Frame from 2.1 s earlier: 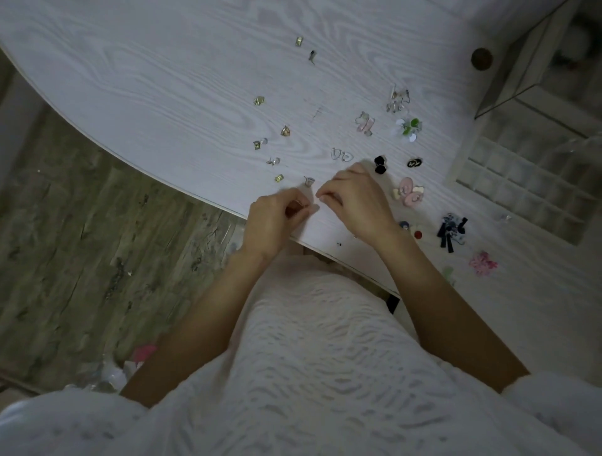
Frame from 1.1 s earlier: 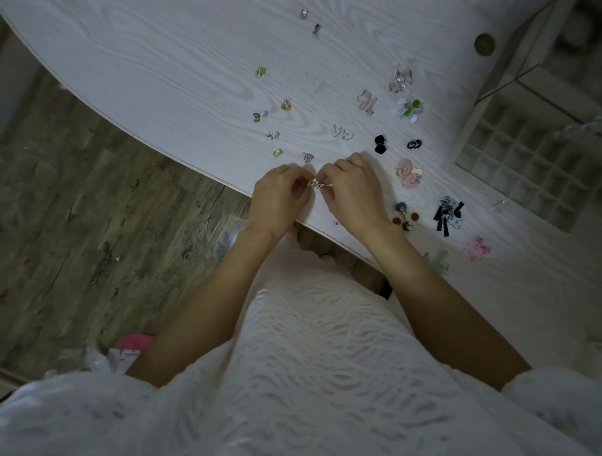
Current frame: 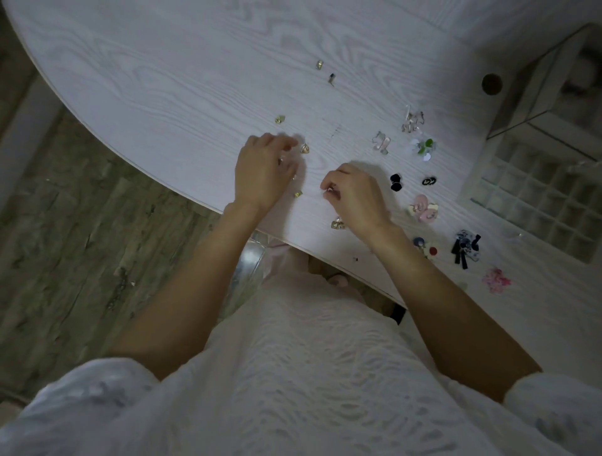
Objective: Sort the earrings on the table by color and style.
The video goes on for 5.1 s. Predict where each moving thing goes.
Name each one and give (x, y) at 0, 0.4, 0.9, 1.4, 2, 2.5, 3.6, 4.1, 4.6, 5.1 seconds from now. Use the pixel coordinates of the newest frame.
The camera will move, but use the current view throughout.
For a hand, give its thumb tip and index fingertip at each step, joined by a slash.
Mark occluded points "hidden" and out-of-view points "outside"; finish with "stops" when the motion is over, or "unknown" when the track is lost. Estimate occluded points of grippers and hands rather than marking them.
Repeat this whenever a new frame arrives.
gold and pearl earring: (279, 159) (279, 159) (279, 159) (279, 159) (279, 159) (279, 159) (343, 133) (351, 141) stops
gold and pearl earring: (292, 176) (292, 176) (292, 176) (292, 176) (292, 176) (292, 176) (353, 141) stops
small gold earring: (319, 65) (319, 65) (319, 65) (319, 65) (319, 65) (319, 65) (319, 65) (319, 65) (319, 64) (299, 99)
black and gold stud earring: (331, 79) (331, 79) (331, 79) (331, 79) (331, 79) (331, 79) (331, 79) (331, 79) (329, 75) (331, 109)
left hand: (290, 160)/(291, 145) (304, 141)/(305, 138) (320, 170)/(327, 172) (315, 177)/(320, 172) (284, 171)/(288, 165) (272, 183)/(271, 166) (339, 132)/(341, 130) (332, 136)/(340, 125) (319, 65)/(317, 54) (298, 102)/(298, 99)
right hand: (328, 193)/(324, 188) (339, 190)/(332, 187) (342, 192)/(343, 190) (336, 190)/(338, 181) (342, 188)/(340, 178) (287, 177)/(299, 162) (358, 143)/(350, 132) (364, 143)/(359, 130) (322, 75)/(329, 64) (338, 109)/(330, 107)

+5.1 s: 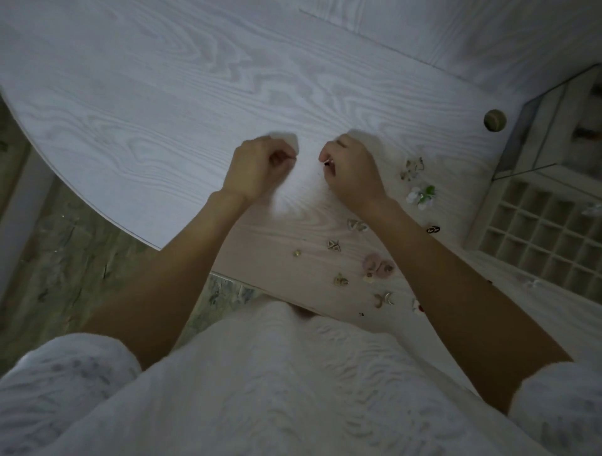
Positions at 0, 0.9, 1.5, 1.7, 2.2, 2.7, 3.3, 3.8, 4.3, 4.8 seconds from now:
small gold earring: (293, 158) (276, 229) (299, 263) (300, 262) (315, 269) stops
small gold earring: (296, 253) (296, 253) (296, 253) (315, 263) (321, 268) stops
black and gold stud earring: (326, 163) (315, 198) (315, 198) (315, 198) (315, 198) (315, 198) (314, 208) (313, 204) (310, 214) (331, 214)
black and gold stud earring: (274, 178) (274, 178) (274, 178) (274, 178) (274, 178) (274, 178) (300, 209) (293, 221) (293, 218) (300, 214)
left hand: (291, 161)/(292, 156) (275, 234)/(276, 224) (292, 270)/(296, 250) (291, 267)/(291, 256) (310, 275)/(316, 263) (274, 184)/(264, 165) (293, 221)/(295, 208) (287, 224)/(288, 220) (282, 221)/(288, 207) (303, 217)/(293, 214)
right hand: (334, 163)/(325, 161) (300, 259)/(298, 245) (327, 265)/(324, 253) (316, 269)/(320, 256) (319, 269)/(323, 254) (324, 196)/(319, 184) (320, 203)/(312, 193) (311, 207)/(314, 200) (306, 217)/(309, 206) (330, 214)/(332, 206)

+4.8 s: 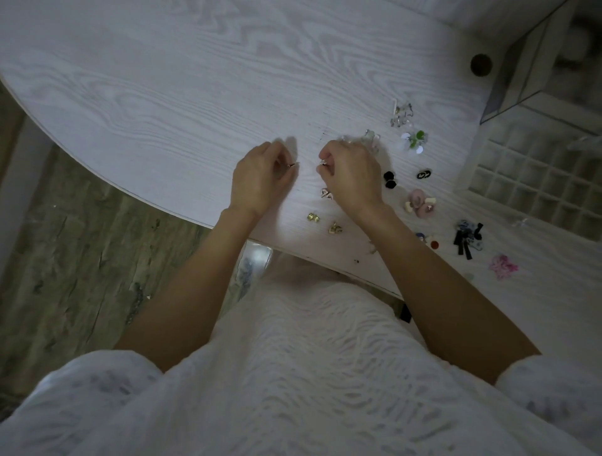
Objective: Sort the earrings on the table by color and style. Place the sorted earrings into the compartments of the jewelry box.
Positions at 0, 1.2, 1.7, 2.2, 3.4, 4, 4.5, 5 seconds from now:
black and gold stud earring: (293, 165) (313, 165) stops
bright pink flower earrings: (502, 266) (502, 266) (502, 266) (502, 266) (513, 270) (490, 181) (484, 183) (479, 181)
left hand: (296, 165)/(286, 164) (307, 171)/(317, 161) (306, 168)/(314, 156) (419, 218)/(430, 212) (509, 266)/(505, 263) (491, 176)/(476, 179) (490, 181)/(473, 173) (478, 172)/(469, 169)
right hand: (322, 161)/(324, 154) (326, 163)/(319, 159) (330, 163)/(326, 154) (444, 236)/(437, 227) (504, 271)/(510, 270) (490, 183)/(495, 183) (488, 181)/(494, 173) (492, 184)/(485, 181)

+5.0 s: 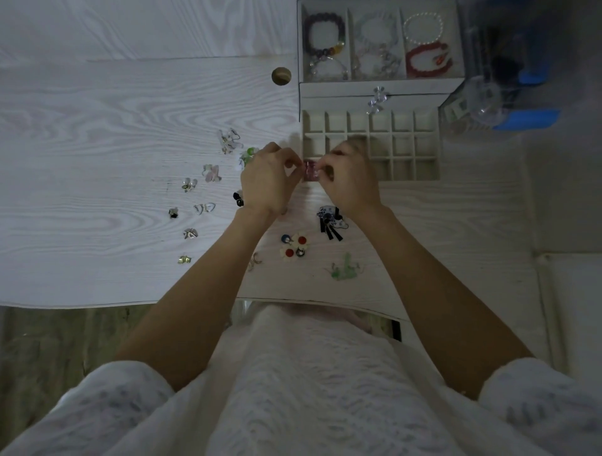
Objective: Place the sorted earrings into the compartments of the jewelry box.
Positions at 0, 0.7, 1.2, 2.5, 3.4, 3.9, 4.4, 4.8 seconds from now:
black ribbon earring: (326, 222) (326, 222) (326, 222) (328, 215) (337, 163) (330, 173) stops
black ribbon earring: (337, 218) (337, 218) (337, 218) (360, 208) (356, 147) (339, 167) stops
left hand: (302, 164)/(298, 164) (296, 164)/(299, 158) (301, 178)/(304, 176) (322, 215)/(325, 211) (335, 170)/(334, 157) (322, 179)/(325, 173) (321, 185)/(322, 183) (338, 256)/(337, 237)
right hand: (323, 168)/(320, 167) (330, 171)/(325, 168) (326, 179)/(321, 180) (359, 202)/(360, 201) (353, 150)/(355, 146) (341, 168)/(343, 155) (351, 175)/(339, 165) (357, 265)/(359, 234)

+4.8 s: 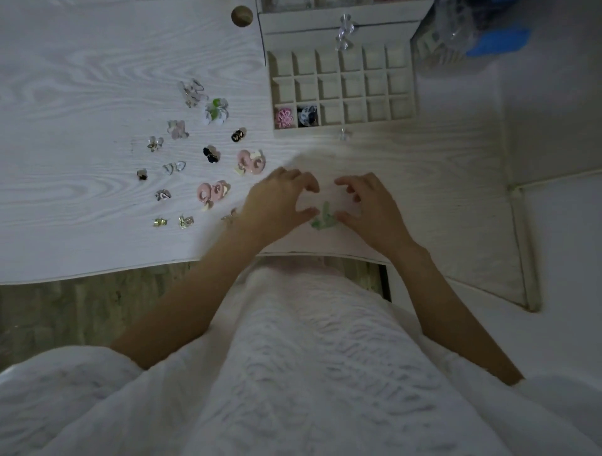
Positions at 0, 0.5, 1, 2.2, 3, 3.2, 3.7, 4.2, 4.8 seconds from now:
pale green earring: (318, 220) (319, 228) hidden hidden (326, 118) stops
pale green earring: (329, 217) (341, 220) (353, 166) hidden (333, 117) stops
red, white and blue flower earring: (265, 201) (265, 201) (265, 201) hidden (265, 202) (264, 206) (279, 181) (347, 108) hidden
red, white and blue flower earring: (279, 201) (279, 201) hidden hidden (286, 198) (301, 196) (333, 177) (369, 109) (355, 112)
left hand: (315, 206)/(312, 187) (317, 230)/(313, 220) (319, 193)/(322, 189) (307, 134)/(318, 128) (270, 217)/(265, 189) (267, 215)/(265, 196) (291, 190)/(282, 176) (350, 115)/(353, 94) (345, 111)/(345, 99)
right hand: (335, 214)/(336, 183) (335, 229)/(347, 211) (352, 175)/(351, 152) (341, 124)/(333, 116) (281, 207)/(277, 186) (297, 200)/(294, 188) (330, 182)/(324, 168) (364, 116)/(366, 98) (360, 112)/(358, 104)

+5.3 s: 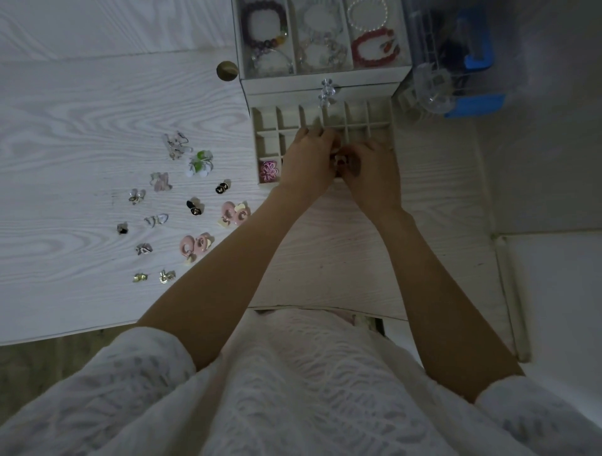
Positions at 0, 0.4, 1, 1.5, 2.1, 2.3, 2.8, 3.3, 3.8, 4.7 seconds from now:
pink ring earring with cream bow: (228, 212) (228, 212) (228, 218) (284, 193) (356, 161) (362, 163) (364, 166) hidden hidden (350, 173)
pink ring earring with cream bow: (241, 212) (240, 214) (238, 216) (310, 226) (391, 189) (398, 171) (384, 159) (365, 164) (361, 167) (355, 174)
pink ring earring with cream bow: (202, 243) (202, 243) (202, 243) (202, 243) (202, 243) (202, 243) (202, 243) (202, 243) (202, 243) (224, 235)
left hand: (328, 160)/(334, 143) (303, 178)/(311, 168) (227, 225)/(228, 206) (245, 219)/(246, 209) (356, 161)/(359, 160) (367, 159)/(362, 140) (354, 182)/(359, 151) (351, 181)/(345, 173) (314, 195)/(323, 184) (190, 245)/(188, 236)
right hand: (342, 164)/(341, 156) (338, 166)/(339, 162) (235, 221)/(235, 193) (303, 233)/(302, 221) (375, 191)/(382, 182) (386, 175)/(392, 164) (379, 168)/(381, 153) (363, 167)/(364, 152) (347, 196)/(341, 177) (223, 239)/(218, 230)

